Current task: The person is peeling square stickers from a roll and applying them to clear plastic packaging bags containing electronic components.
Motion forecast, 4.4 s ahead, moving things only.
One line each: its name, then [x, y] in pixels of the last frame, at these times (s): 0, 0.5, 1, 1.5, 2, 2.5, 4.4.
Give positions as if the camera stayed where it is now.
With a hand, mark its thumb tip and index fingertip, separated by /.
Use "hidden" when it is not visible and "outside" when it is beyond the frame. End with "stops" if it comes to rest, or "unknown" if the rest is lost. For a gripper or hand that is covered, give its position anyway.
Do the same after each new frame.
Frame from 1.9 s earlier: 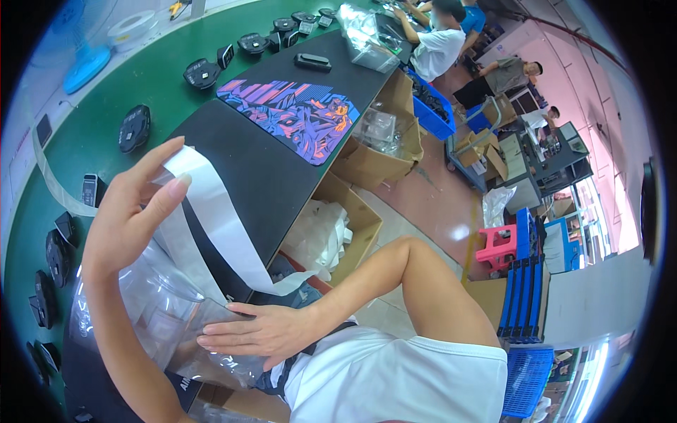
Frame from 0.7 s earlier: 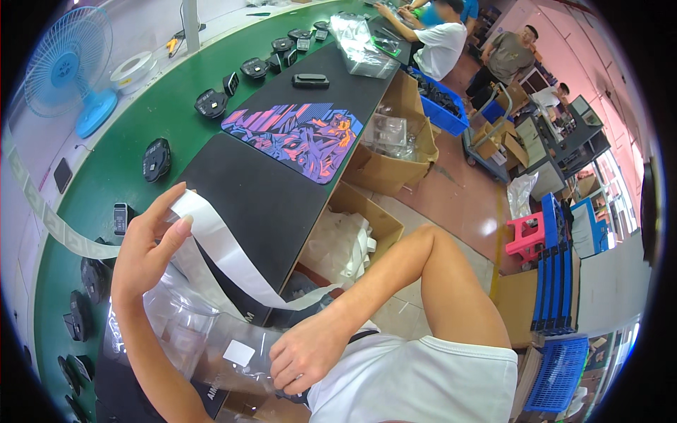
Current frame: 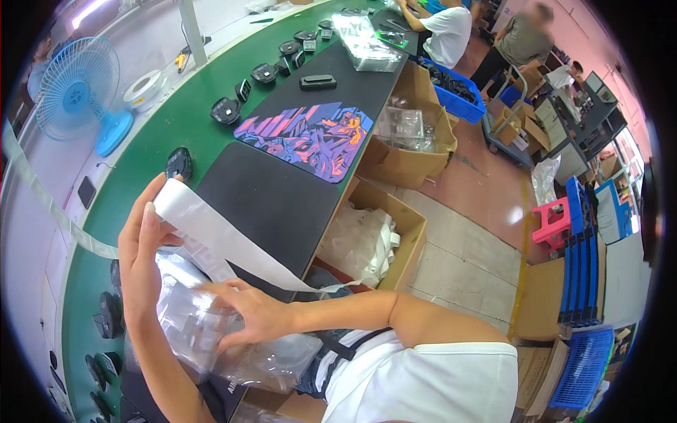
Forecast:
white sticker backing strip: [201, 220] [320, 255] [424, 300] [224, 155] [205, 218] [216, 225] [241, 244]
clear plastic bag: [196, 317] [182, 310] [178, 308] [182, 305] stops
square white sticker: hidden hidden hidden hidden hidden [215, 209] [227, 228]
left hand: [160, 208]/[168, 176] [389, 367]/[360, 261] [433, 406]/[414, 241] [195, 168]/[172, 139] [184, 186]/[195, 184] [216, 217]/[216, 197] [214, 202]/[224, 228]
right hand: [224, 351]/[212, 322] [210, 319]/[216, 311] [211, 332]/[215, 320] [205, 322]/[213, 308] [244, 287]/[230, 276] [228, 219]/[227, 197] [240, 221]/[249, 216]

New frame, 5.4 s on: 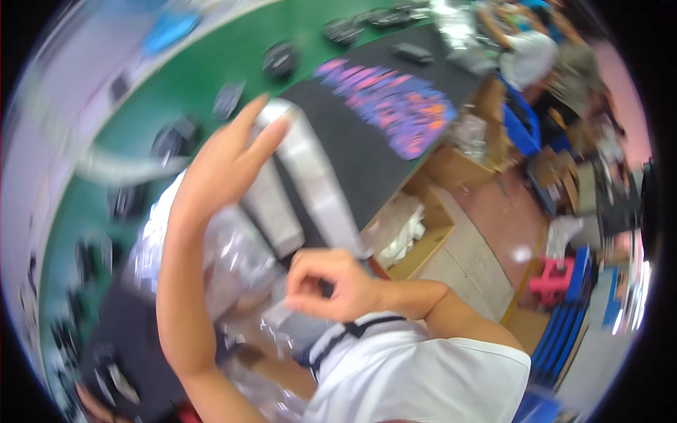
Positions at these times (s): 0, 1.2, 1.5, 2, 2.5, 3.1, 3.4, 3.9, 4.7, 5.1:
white sticker backing strip: [301, 153] [329, 185] [327, 182] [319, 188] [289, 169] [292, 168] [292, 172] [288, 172] [305, 145] [378, 265]
clear plastic bag: [277, 330] [277, 330] [277, 330] [277, 330] [277, 330] [277, 330] [277, 330] [277, 303] [228, 265] [211, 233]
square white sticker: [277, 313] [292, 307] [290, 304] [282, 301] [263, 305] [262, 292] [262, 290] [267, 295] hidden hidden
left hand: [285, 122]/[262, 103] [304, 92]/[285, 114] [304, 94]/[284, 114] [300, 101]/[277, 133] [269, 130]/[251, 116] [280, 136]/[258, 117] [276, 137]/[255, 120] [274, 139]/[251, 120] [287, 123]/[274, 86] [379, 349]/[365, 208]
right hand: [293, 300]/[301, 292] [300, 297]/[306, 290] [299, 295]/[305, 289] [292, 291]/[295, 286] [283, 301]/[268, 290] [316, 328]/[268, 305] [323, 331]/[275, 312] [323, 323]/[302, 323] [242, 290]/[231, 208] [272, 291]/[238, 251]

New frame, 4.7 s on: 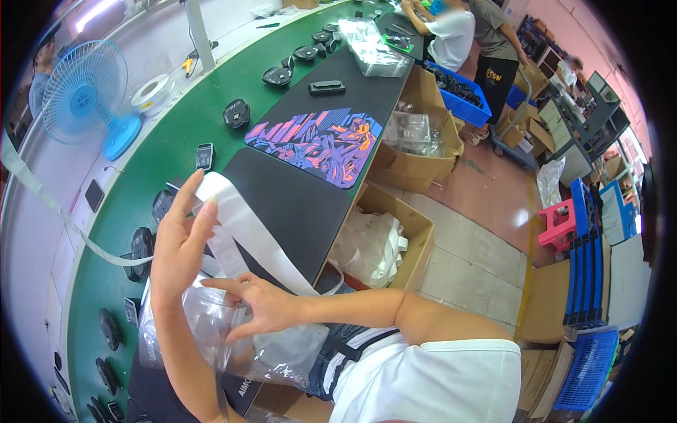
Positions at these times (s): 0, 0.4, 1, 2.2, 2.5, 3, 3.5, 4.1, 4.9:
white sticker backing strip: [235, 214] [279, 291] [223, 225] [233, 261] [260, 243] [255, 229] [252, 246] [255, 245] [267, 233]
clear plastic bag: [212, 323] [183, 298] [202, 307] [207, 321] stops
square white sticker: hidden hidden hidden [223, 227] [251, 210] [272, 347] [270, 346] [271, 344] [271, 333]
left hand: [212, 204]/[200, 175] [304, 356]/[260, 252] [159, 185]/[173, 181] [228, 234]/[217, 244] [228, 214]/[228, 229] [209, 148]/[222, 200] [203, 179]/[213, 214] [209, 186]/[215, 216] [230, 181]/[224, 190]
right hand: [232, 342]/[204, 279] [244, 333]/[212, 309] [221, 328]/[220, 309] [235, 223]/[242, 218] [265, 208]/[271, 203] [278, 337]/[280, 329] [276, 338]/[277, 330] [277, 337]/[278, 329] [290, 333]/[263, 326]

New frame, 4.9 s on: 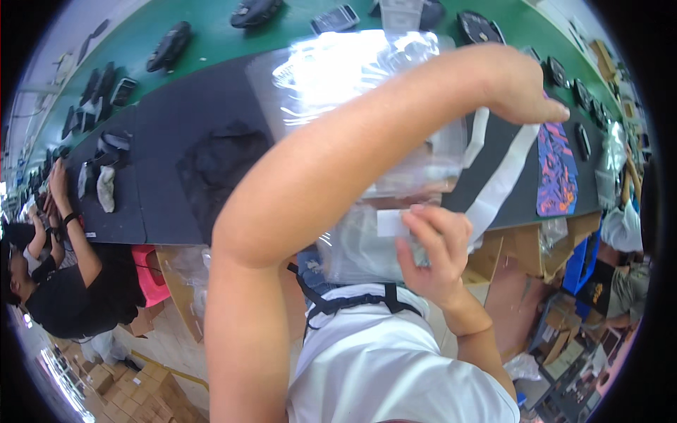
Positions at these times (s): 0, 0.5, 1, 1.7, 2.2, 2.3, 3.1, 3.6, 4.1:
white sticker backing strip: [510, 169] [498, 144] [499, 143] [496, 117] [561, 253] [562, 269] [501, 111] [504, 145] [494, 160]
clear plastic bag: [376, 238] [376, 238] [364, 217] [384, 136] [397, 74] [380, 77] [432, 164] stops
square white sticker: [392, 222] [375, 213] [358, 205] hidden hidden hidden hidden hidden hidden
left hand: [564, 123]/[521, 95] [519, 109]/[503, 75] [516, 102]/[502, 69] [518, 81]/[506, 52] [533, 291]/[571, 196] [491, 348]/[575, 243] [518, 56]/[516, 54] [506, 118]/[524, 104] [515, 129]/[506, 121]
right hand: [400, 240]/[405, 214] [365, 277]/[365, 215] [360, 292]/[353, 258] [349, 194]/[414, 108] [367, 145]/[395, 95] [371, 141]/[386, 100] [434, 195]/[453, 158] [533, 144]/[555, 134] [531, 140]/[540, 134]

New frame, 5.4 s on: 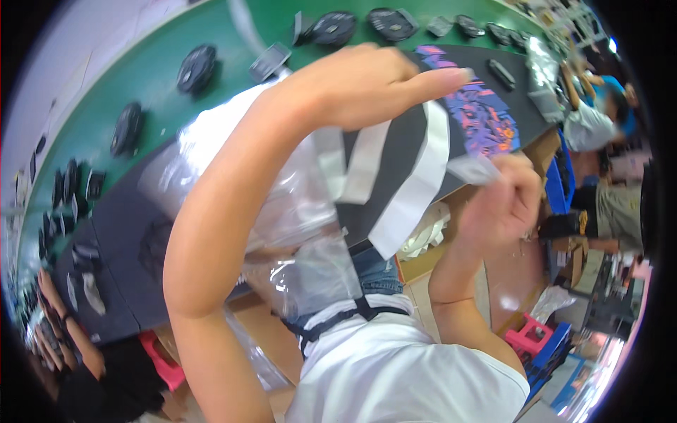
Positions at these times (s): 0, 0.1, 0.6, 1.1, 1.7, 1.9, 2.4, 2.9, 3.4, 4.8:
white sticker backing strip: [428, 164] [420, 150] [426, 154] [411, 160] [400, 119] [407, 125] [397, 122] [392, 121] [388, 119] [446, 99]
clear plastic bag: [307, 277] [307, 277] [307, 277] [307, 277] [307, 277] [307, 277] [307, 277] [303, 263] [300, 256] [250, 179]
square white sticker: [472, 169] [464, 238] [310, 268] [312, 268] [290, 256] [285, 251] [275, 241] [282, 247] [290, 262] hidden
left hand: [460, 85]/[403, 98] [462, 76]/[415, 78] [473, 63]/[410, 73] [473, 74]/[407, 84] [381, 74]/[379, 52] [389, 78]/[390, 50] [384, 80]/[378, 53] [377, 77]/[373, 50] [371, 73]/[369, 48] [429, 80]/[429, 8]
right hand: [479, 169]/[491, 173] [443, 227]/[460, 221] [325, 264]/[335, 258] [326, 265]/[336, 257] [301, 253]/[303, 243] [294, 275]/[290, 253] [313, 298]/[277, 259] [316, 317]/[296, 302] [289, 276]/[286, 240] [251, 216]/[264, 204]

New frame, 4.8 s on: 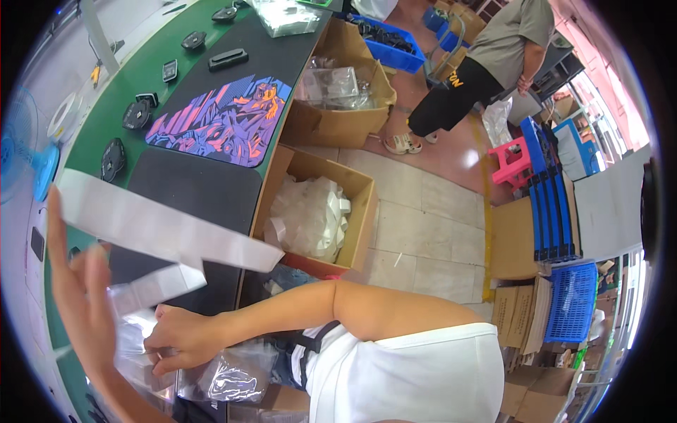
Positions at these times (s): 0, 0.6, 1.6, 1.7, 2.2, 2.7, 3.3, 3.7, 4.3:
white sticker backing strip: [132, 220] [121, 253] [141, 275] [140, 271] [153, 282] [150, 280] [149, 279] [151, 280] [144, 252]
square white sticker: hidden hidden [114, 242] [112, 237] [134, 247] [134, 245] [136, 243] [138, 246] [190, 376]
left hand: [99, 255]/[70, 197] [69, 234]/[86, 223] [119, 250]/[120, 225] [119, 249]/[123, 230] [138, 255]/[140, 273] [137, 255]/[138, 277] [139, 255]/[136, 279] [140, 255]/[137, 275] [105, 234]/[113, 221]
right hand: [163, 370]/[166, 355] [176, 351]/[160, 347] [132, 251]/[126, 239] [133, 247]/[128, 230] [143, 242]/[147, 231] [143, 242]/[148, 234] [146, 242]/[153, 235] [149, 244]/[153, 236] [197, 359]/[200, 347]

